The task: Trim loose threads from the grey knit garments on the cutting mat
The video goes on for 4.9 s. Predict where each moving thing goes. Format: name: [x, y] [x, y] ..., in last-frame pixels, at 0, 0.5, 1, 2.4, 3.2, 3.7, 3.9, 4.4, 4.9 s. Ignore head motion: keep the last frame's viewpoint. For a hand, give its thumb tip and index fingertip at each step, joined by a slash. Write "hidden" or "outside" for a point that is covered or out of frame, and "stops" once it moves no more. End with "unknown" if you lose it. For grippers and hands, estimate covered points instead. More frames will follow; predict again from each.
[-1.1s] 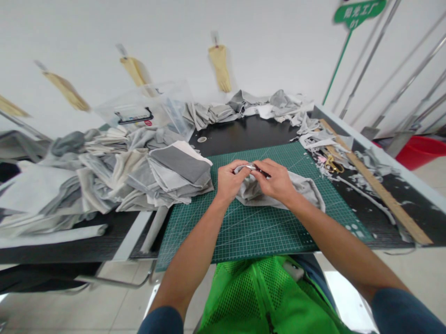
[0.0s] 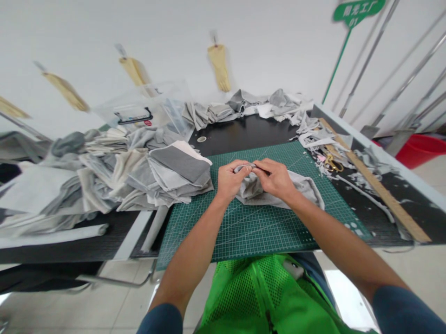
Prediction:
black thread snips: [262, 169] [264, 167] [278, 157] [269, 167] [274, 155] [264, 166] stops
left hand: [252, 167]/[251, 167] [253, 167]/[244, 162] [248, 179]/[245, 179] [254, 173]/[246, 158] [248, 168]/[235, 168] [250, 166]/[238, 167] stops
right hand: [253, 170]/[249, 170] [250, 170]/[251, 167] [266, 153]/[270, 159] [254, 168]/[256, 169] [265, 158]/[263, 150] [254, 169]/[252, 162] [258, 168]/[254, 161] [258, 169]/[255, 163] [260, 167]/[256, 165]

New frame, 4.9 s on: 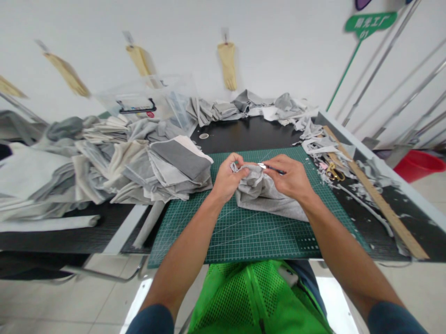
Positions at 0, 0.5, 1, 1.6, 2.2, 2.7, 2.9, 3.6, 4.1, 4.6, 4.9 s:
black thread snips: [272, 169] [272, 170] [272, 170] [274, 168] [271, 166] [283, 156] [275, 164] [276, 169] stops
left hand: [255, 170]/[241, 166] [258, 172]/[245, 168] [256, 171]/[243, 167] [257, 172]/[244, 167] [258, 174]/[247, 168] [251, 171]/[248, 165] [250, 172]/[249, 162] [252, 174]/[250, 157] stops
right hand: [264, 170]/[259, 167] [263, 173]/[260, 168] [263, 172]/[260, 169] [265, 170]/[262, 168] [264, 171]/[268, 166] [272, 161]/[271, 153] [264, 170]/[262, 160] [263, 172]/[260, 167] stops

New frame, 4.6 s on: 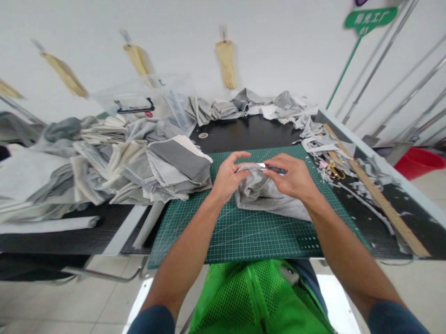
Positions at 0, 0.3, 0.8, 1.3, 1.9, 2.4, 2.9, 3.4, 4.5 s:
left hand: [251, 176]/[249, 157] [251, 176]/[250, 157] [252, 176]/[251, 157] [253, 177]/[251, 157] [253, 177]/[253, 158] [254, 178]/[253, 158] [254, 177]/[252, 157] [254, 176]/[250, 165] [245, 174]/[230, 172]
right hand: [263, 171]/[261, 167] [264, 170]/[260, 168] [263, 170]/[260, 168] [264, 170]/[260, 169] [262, 171]/[259, 170] [262, 172]/[259, 171] [262, 169]/[267, 162] [264, 171]/[268, 166] [269, 169]/[273, 161]

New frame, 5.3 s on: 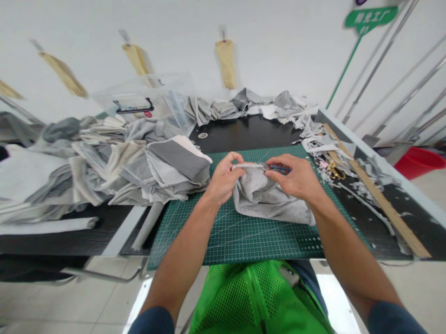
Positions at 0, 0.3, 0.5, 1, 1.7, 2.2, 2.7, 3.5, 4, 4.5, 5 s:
black thread snips: [277, 168] [277, 169] [276, 169] [276, 170] [276, 166] [276, 169] [278, 171] [270, 170] stops
left hand: [247, 174]/[241, 164] [248, 175]/[243, 164] [248, 175]/[243, 164] [248, 176]/[243, 164] [252, 173]/[243, 163] [255, 168]/[242, 162] [259, 182]/[252, 177] [256, 174]/[249, 162] stops
right hand: [266, 173]/[265, 167] [265, 174]/[264, 168] [265, 173]/[264, 168] [265, 174]/[265, 170] [268, 169]/[269, 164] [262, 173]/[268, 165] [262, 175]/[265, 176] [261, 173]/[260, 165] [261, 173]/[260, 170] stops

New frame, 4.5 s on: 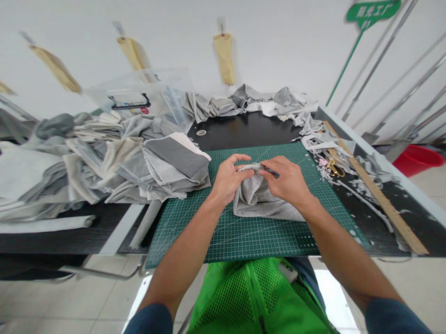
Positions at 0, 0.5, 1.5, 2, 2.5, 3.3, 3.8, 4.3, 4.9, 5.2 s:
black thread snips: [268, 170] [268, 170] [275, 164] [278, 167] [282, 159] [276, 162] [273, 166] [277, 163] [269, 167] [267, 167]
left hand: [257, 174]/[250, 160] [257, 174]/[250, 160] [258, 173]/[251, 158] [252, 184]/[250, 179] [245, 179]/[236, 177] [233, 179]/[219, 179] [238, 174]/[234, 165] [254, 170]/[248, 155] stops
right hand: [260, 171]/[257, 167] [261, 170]/[257, 168] [263, 167]/[265, 162] [264, 169]/[266, 171] [268, 163]/[272, 165] [261, 167]/[268, 170] [262, 170]/[265, 172] [265, 167]/[267, 158] [264, 169]/[260, 163] [263, 170]/[259, 165]

